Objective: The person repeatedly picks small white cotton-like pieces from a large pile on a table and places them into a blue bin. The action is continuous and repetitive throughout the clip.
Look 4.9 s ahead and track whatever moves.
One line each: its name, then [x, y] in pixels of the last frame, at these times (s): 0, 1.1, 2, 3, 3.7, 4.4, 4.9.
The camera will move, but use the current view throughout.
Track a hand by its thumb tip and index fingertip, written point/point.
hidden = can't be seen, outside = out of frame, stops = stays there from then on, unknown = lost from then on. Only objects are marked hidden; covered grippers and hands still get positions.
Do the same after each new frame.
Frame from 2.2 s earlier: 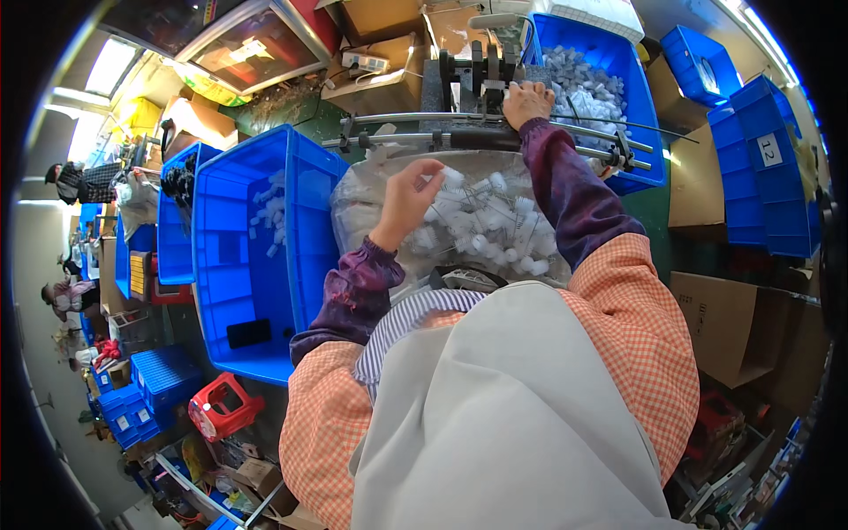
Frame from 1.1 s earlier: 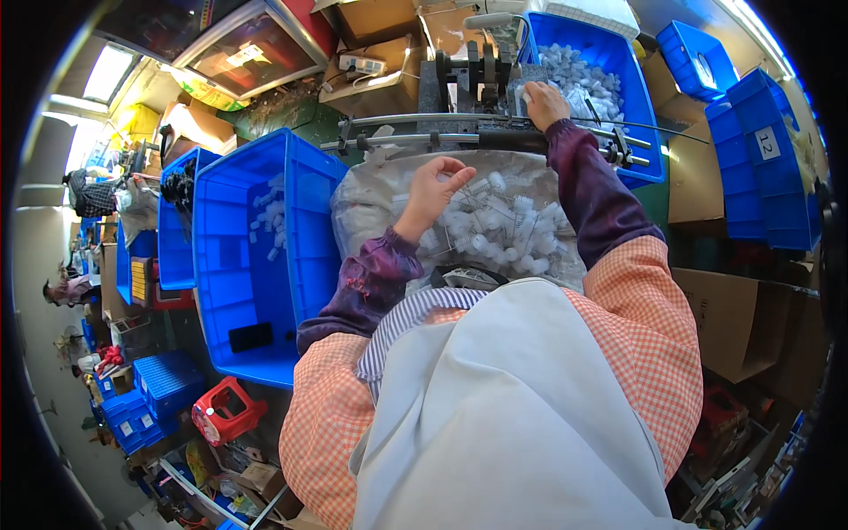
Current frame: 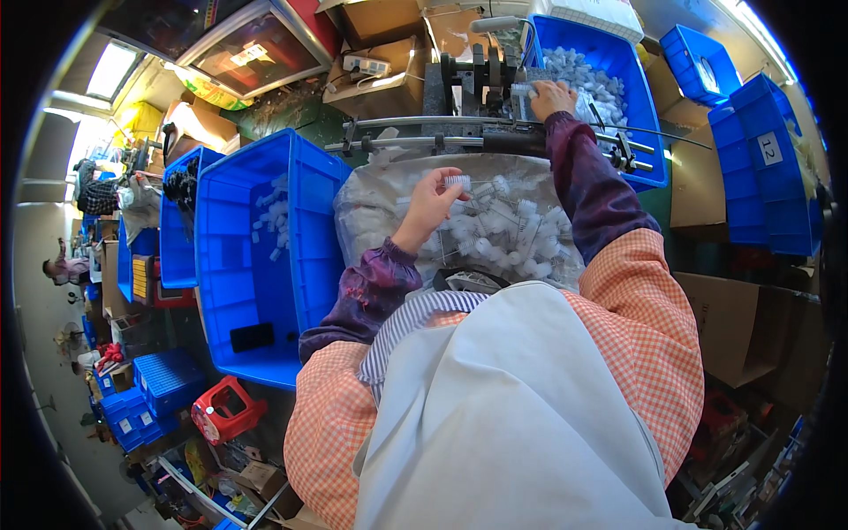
small white wire brush: [457, 183] [479, 174] [521, 91] [518, 90] [491, 90] [579, 103] hidden
small white wire brush: hidden hidden [446, 214] [458, 215] [461, 202] [483, 173] [527, 94]
sliding machine carriage with black grip: [517, 142] [517, 142] [517, 142] [517, 142] [471, 142] [521, 144] [521, 144]
left hand: [460, 188]/[460, 173] [472, 178]/[467, 170] [439, 176]/[451, 185] [452, 207]/[460, 200] [452, 190]/[468, 186] [472, 174]/[474, 167] [450, 193]/[442, 171]
right hand: [528, 95]/[533, 88] [559, 92]/[556, 88] [529, 94]/[527, 91] [525, 93]/[525, 87] [503, 96]/[506, 92] [580, 86]/[584, 85] [532, 99]/[530, 96]

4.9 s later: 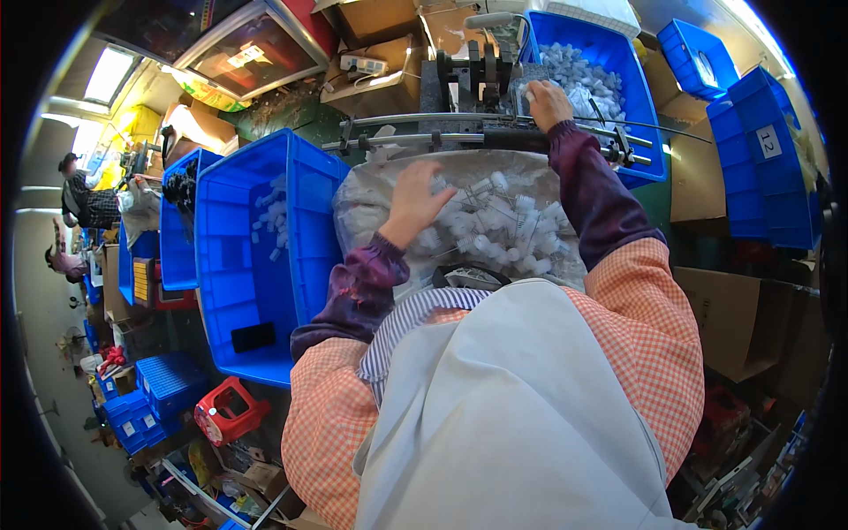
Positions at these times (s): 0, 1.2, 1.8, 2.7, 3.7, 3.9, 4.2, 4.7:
small white wire brush: [523, 90] [519, 86] [498, 85] hidden hidden hidden hidden hidden
small white wire brush: hidden [438, 186] [425, 176] [497, 134] [519, 86] [512, 86] [485, 84] [522, 87]
small white wire brush: hidden hidden hidden hidden [426, 179] [429, 176] [428, 175] [443, 179]
sliding machine carriage with black grip: [518, 139] [518, 139] [491, 140] [516, 139] [516, 139] [509, 139] [468, 139] [517, 139]
left hand: [448, 189]/[440, 167] [437, 204]/[438, 195] [423, 187]/[429, 183] [477, 156]/[471, 141] [421, 203]/[422, 192] [420, 194]/[425, 186] [423, 187]/[426, 181] [432, 182]/[435, 172]
right hand: [529, 94]/[527, 91] [531, 94]/[538, 90] [513, 94]/[516, 90] [502, 140]/[493, 135] [532, 94]/[539, 89] [523, 95]/[531, 91] [498, 92]/[504, 88] [545, 90]/[544, 88]

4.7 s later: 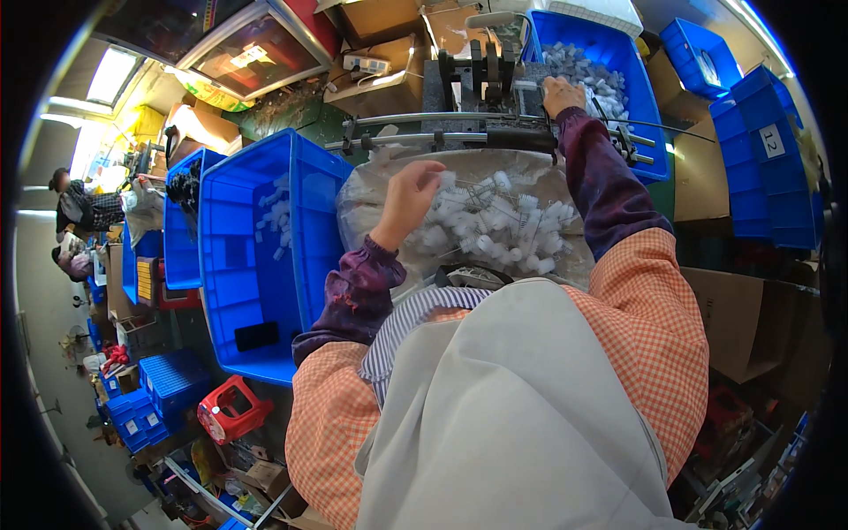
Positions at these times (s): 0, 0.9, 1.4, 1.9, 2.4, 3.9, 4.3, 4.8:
small white wire brush: [447, 178] [520, 86] [519, 85] [508, 84] [517, 85] hidden hidden hidden
small white wire brush: hidden [433, 178] [433, 177] [438, 175] [422, 178] [519, 85] stops
sliding machine carriage with black grip: [521, 139] [521, 139] [521, 139] [503, 137] [512, 138] [520, 137] stops
left hand: [436, 180]/[439, 171] [436, 203]/[435, 195] [433, 200]/[433, 192] [426, 188]/[431, 184] [414, 171]/[418, 168] [436, 187]/[436, 178] [435, 186]/[433, 170] [432, 174]/[426, 163]
right hand: [549, 89]/[549, 86] [530, 88]/[528, 86] [526, 86]/[527, 82] [521, 93]/[528, 90] [531, 93]/[535, 89] [526, 87]/[527, 82] [525, 88]/[525, 83] [532, 93]/[539, 89]

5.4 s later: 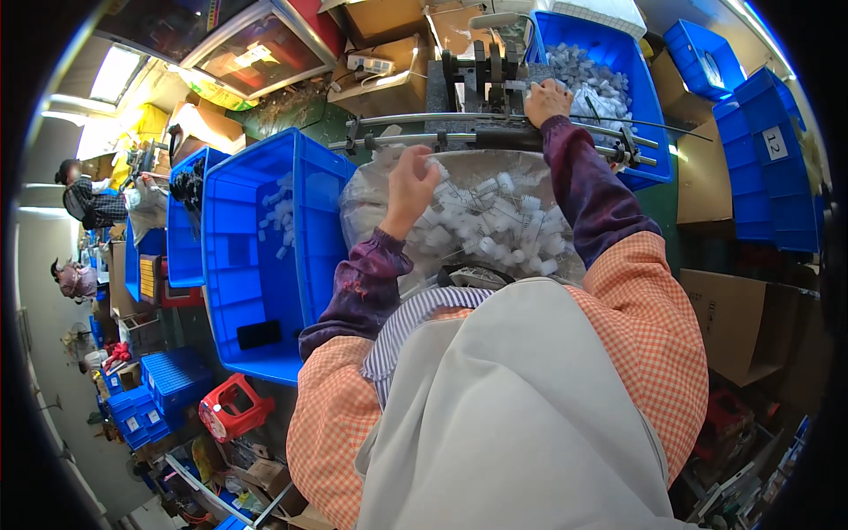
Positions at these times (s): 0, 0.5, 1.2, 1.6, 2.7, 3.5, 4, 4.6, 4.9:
small white wire brush: [515, 85] [580, 93] hidden hidden hidden hidden hidden hidden hidden
small white wire brush: [437, 170] [483, 159] [525, 88] [522, 87] [523, 87] [524, 87] [528, 87] [492, 84] [523, 85]
small white wire brush: hidden hidden hidden hidden hidden [432, 195] [435, 186] [433, 181] [429, 176]
sliding machine carriage with black grip: [510, 138] [524, 139] [524, 139] [524, 139] [524, 139] [524, 139] [524, 139] [475, 138] [517, 138]
left hand: [434, 165]/[428, 156] [477, 159]/[474, 152] [440, 195]/[435, 183] [435, 190]/[433, 181] [434, 190]/[431, 182] [432, 191]/[429, 181] [426, 188]/[428, 178] [425, 183]/[424, 171] [418, 176]/[417, 167]
right hand: [528, 95]/[533, 90] [574, 94]/[581, 82] [532, 91]/[533, 86] [531, 90]/[532, 85] [532, 89]/[534, 85] [531, 88]/[534, 84] [540, 91]/[545, 86] [508, 94]/[512, 88] [537, 95]/[540, 89]

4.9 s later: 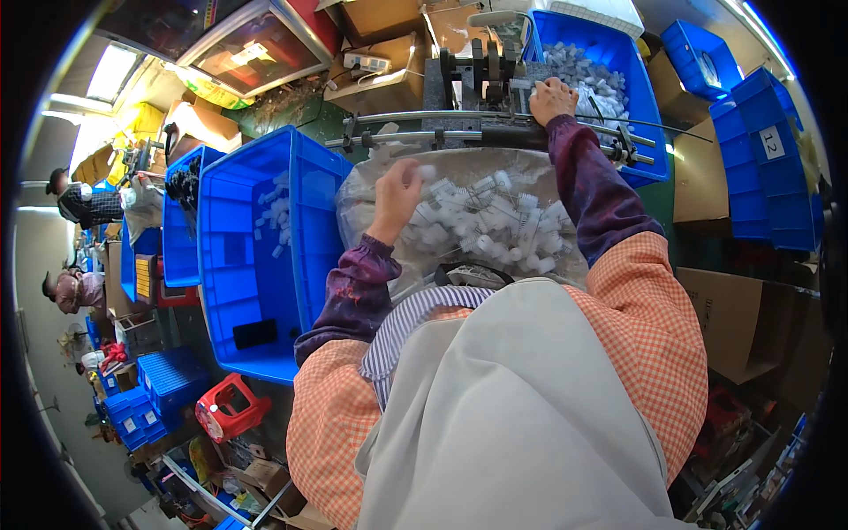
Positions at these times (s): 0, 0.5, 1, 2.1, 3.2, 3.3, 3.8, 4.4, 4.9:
small white wire brush: [521, 83] [563, 98] hidden hidden hidden hidden hidden hidden hidden
small white wire brush: [427, 174] [475, 152] [523, 85] [490, 82] hidden hidden hidden hidden hidden
small white wire brush: hidden hidden [446, 187] [443, 172] [518, 100] [528, 87] [519, 85] [523, 85] [501, 82]
sliding machine carriage with black grip: [514, 136] [522, 136] [522, 136] [474, 135] [521, 137] [521, 137] [521, 137] [521, 137] [495, 136]
left hand: [416, 173]/[414, 164] [464, 155]/[463, 146] [445, 197]/[437, 182] [439, 176]/[440, 160] [462, 166]/[451, 147] [438, 183]/[431, 166] [430, 194]/[427, 180] [427, 187]/[428, 175] [425, 180]/[426, 168]
right hand: [534, 93]/[537, 87] [555, 102]/[558, 90] [530, 88]/[530, 83] [505, 90]/[510, 86] [525, 106]/[518, 101] [534, 91]/[531, 87] [526, 86]/[526, 80] [532, 93]/[539, 89] [517, 93]/[521, 88]

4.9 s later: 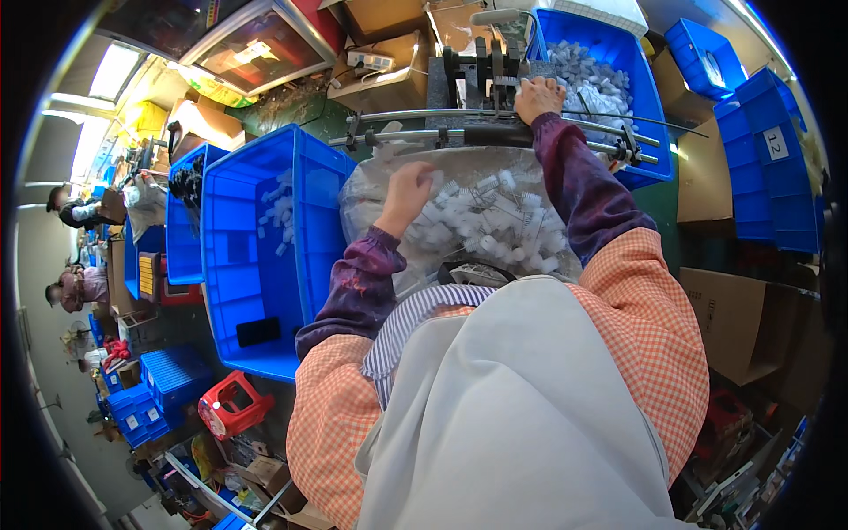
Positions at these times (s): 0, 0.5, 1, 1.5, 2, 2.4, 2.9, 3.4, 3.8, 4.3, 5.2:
small white wire brush: [505, 81] [585, 91] hidden hidden hidden hidden hidden hidden hidden hidden hidden
small white wire brush: [436, 176] [471, 162] [533, 88] [524, 83] [523, 84] [526, 84] [493, 80] [531, 83] hidden hidden hidden
small white wire brush: hidden hidden hidden [434, 204] [427, 196] [424, 193] [430, 179] [439, 167] [491, 150] [527, 84] [523, 83]
sliding machine carriage with black grip: [498, 135] [525, 136] [525, 136] [525, 136] [525, 136] [525, 136] [476, 134] [524, 136] stops
left hand: [429, 179]/[429, 167] [463, 164]/[463, 154] [445, 199]/[431, 179] [437, 212]/[428, 200] [430, 201]/[423, 192] [430, 193]/[427, 182] [429, 179]/[432, 166] [432, 167]/[429, 157] [483, 156]/[477, 144] [427, 212]/[420, 197] [428, 201]/[426, 197]
right hand: [521, 92]/[524, 87] [582, 84]/[585, 79] [537, 89]/[536, 84] [531, 87]/[533, 83] [530, 86]/[532, 81] [539, 89]/[545, 84] [507, 88]/[513, 85] [554, 83]/[558, 83] [521, 133]/[513, 119] [535, 85]/[535, 81] [532, 93]/[540, 88]

